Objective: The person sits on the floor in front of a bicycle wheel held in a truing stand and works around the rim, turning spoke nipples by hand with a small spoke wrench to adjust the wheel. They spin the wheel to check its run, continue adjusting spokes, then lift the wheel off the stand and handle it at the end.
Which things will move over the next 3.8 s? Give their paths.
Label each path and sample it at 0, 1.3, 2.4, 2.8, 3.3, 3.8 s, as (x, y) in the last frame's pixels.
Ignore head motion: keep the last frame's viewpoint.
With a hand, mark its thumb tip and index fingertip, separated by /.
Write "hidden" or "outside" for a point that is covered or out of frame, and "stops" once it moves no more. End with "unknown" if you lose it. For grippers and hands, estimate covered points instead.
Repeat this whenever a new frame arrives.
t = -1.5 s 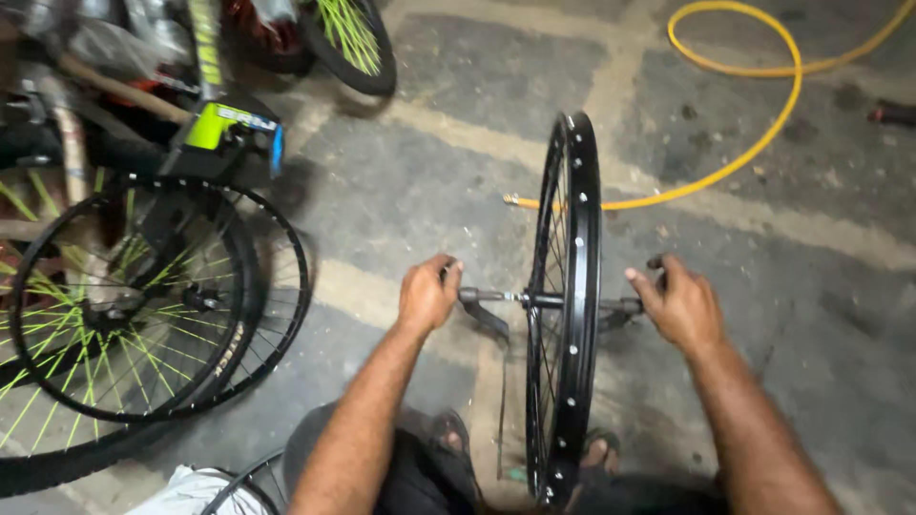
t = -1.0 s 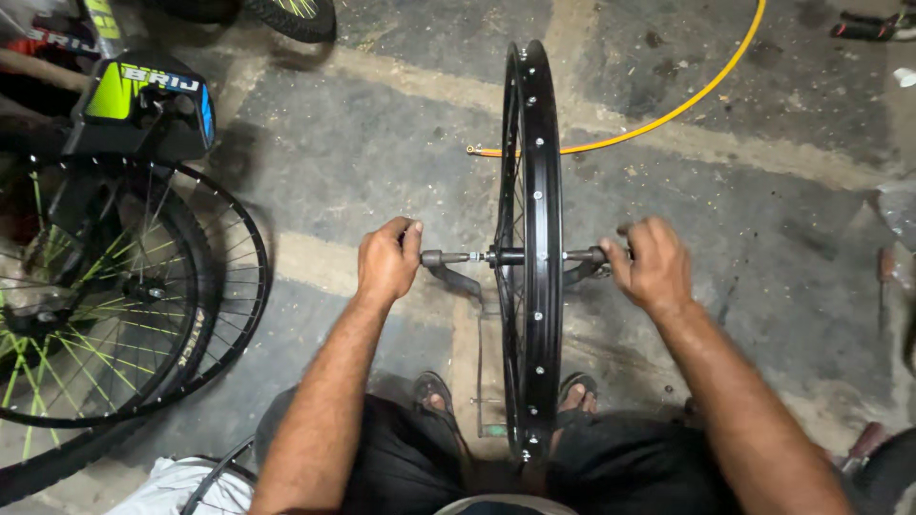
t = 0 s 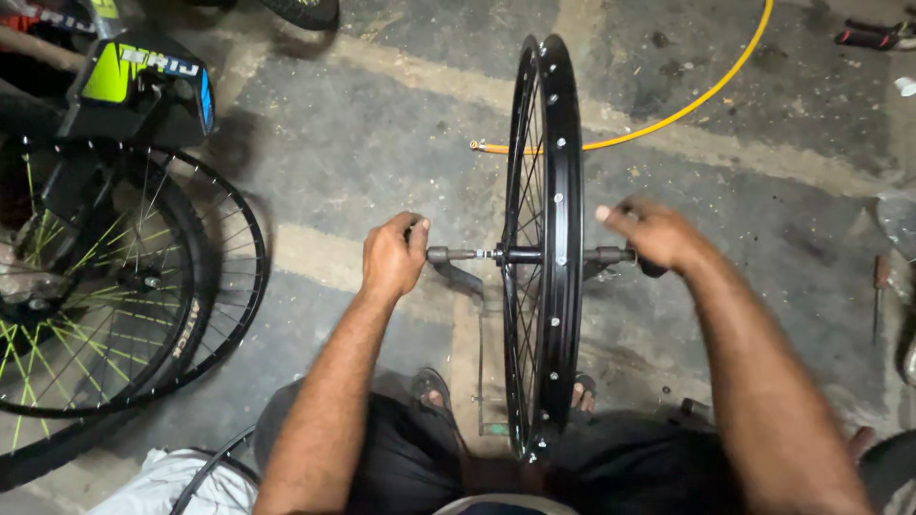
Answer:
black spoked bicycle wheel: (544, 255) (544, 255) (544, 255) (535, 257) (526, 259) (526, 252)
left hand: (425, 223)/(422, 224) (418, 221)/(415, 223) (433, 223)/(417, 211) (518, 186)/(503, 154) stops
right hand: (604, 224)/(628, 211) (589, 236)/(622, 212) (633, 241)/(634, 229) (635, 247)/(626, 229) (648, 232)/(631, 222) (648, 229)/(635, 212)

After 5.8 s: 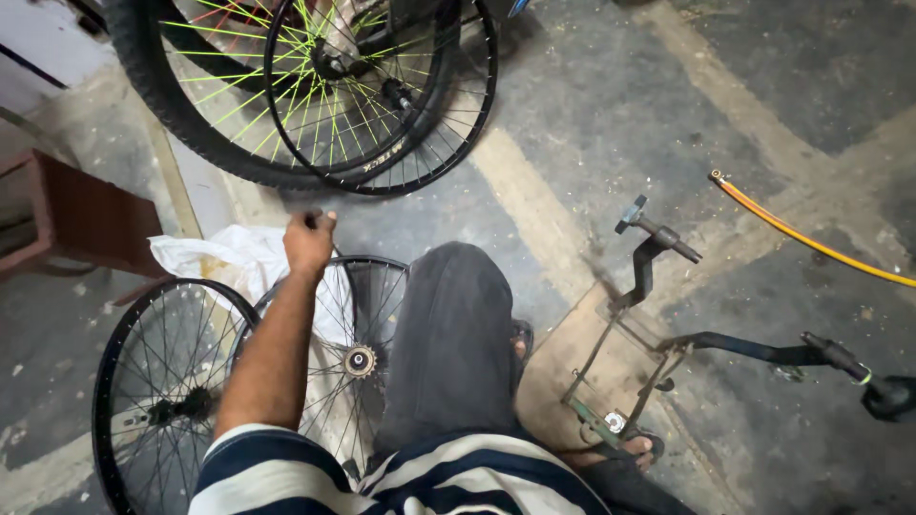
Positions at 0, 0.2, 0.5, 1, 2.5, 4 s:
black spoked bicycle wheel: hidden (900, 455) outside outside stops
black spoked bicycle wheel: (381, 79) (379, 80) (371, 62) (369, 82) outside (796, 332)
left hand: (338, 201)/(322, 202) (336, 178)/(315, 180) (319, 141)/(265, 130) (288, 109)/(272, 119) (613, 497)/(641, 452) (600, 257)/(586, 248)

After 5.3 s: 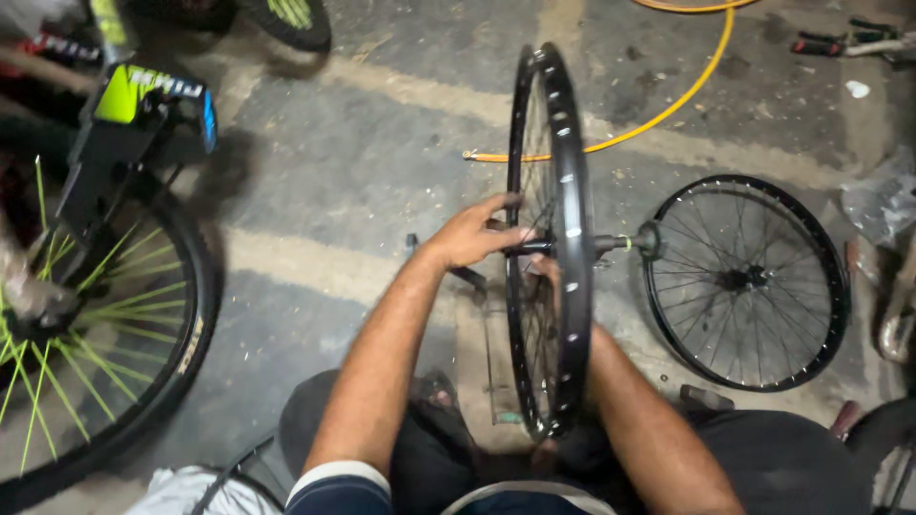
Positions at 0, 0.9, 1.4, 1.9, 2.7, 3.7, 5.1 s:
truing stand clamp knob: (648, 240) (640, 241) (637, 244) (638, 243) (651, 234) (631, 233) (625, 236)
left hand: (526, 231)/(515, 201) (504, 231)/(500, 229) (504, 232)/(500, 229) (491, 227)/(478, 211) (462, 232)/(437, 227) (456, 230)/(433, 224) (453, 229)/(432, 224)
right hand: (534, 255)/(527, 256) (644, 229)/(634, 220) (639, 243)/(631, 219) (645, 232)/(649, 225) (616, 231)/(638, 216) (612, 232)/(630, 220) (597, 228)/(620, 220)

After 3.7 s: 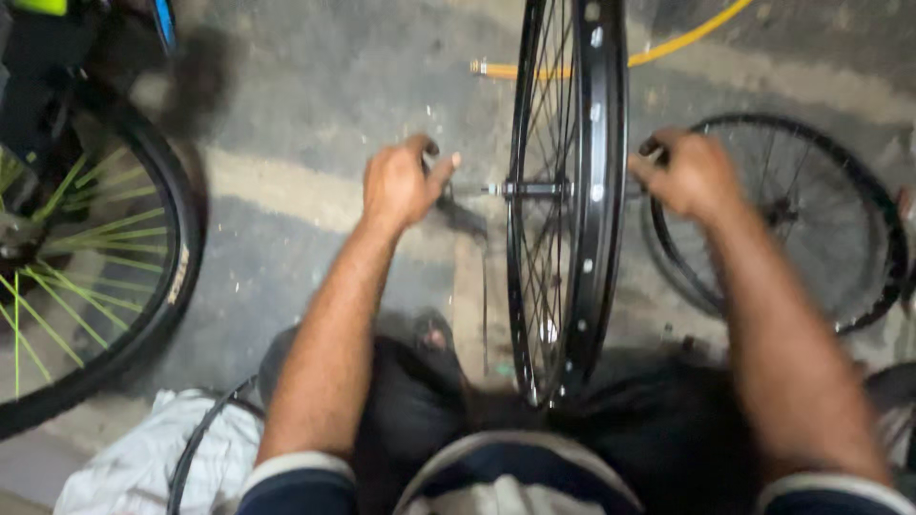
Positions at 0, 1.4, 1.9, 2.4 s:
truing stand clamp knob: (657, 169) (650, 172) (681, 166) (686, 160)
right hand: (635, 165)/(657, 152) (619, 161)/(646, 152) (657, 157)/(676, 153) (661, 154)/(675, 146)

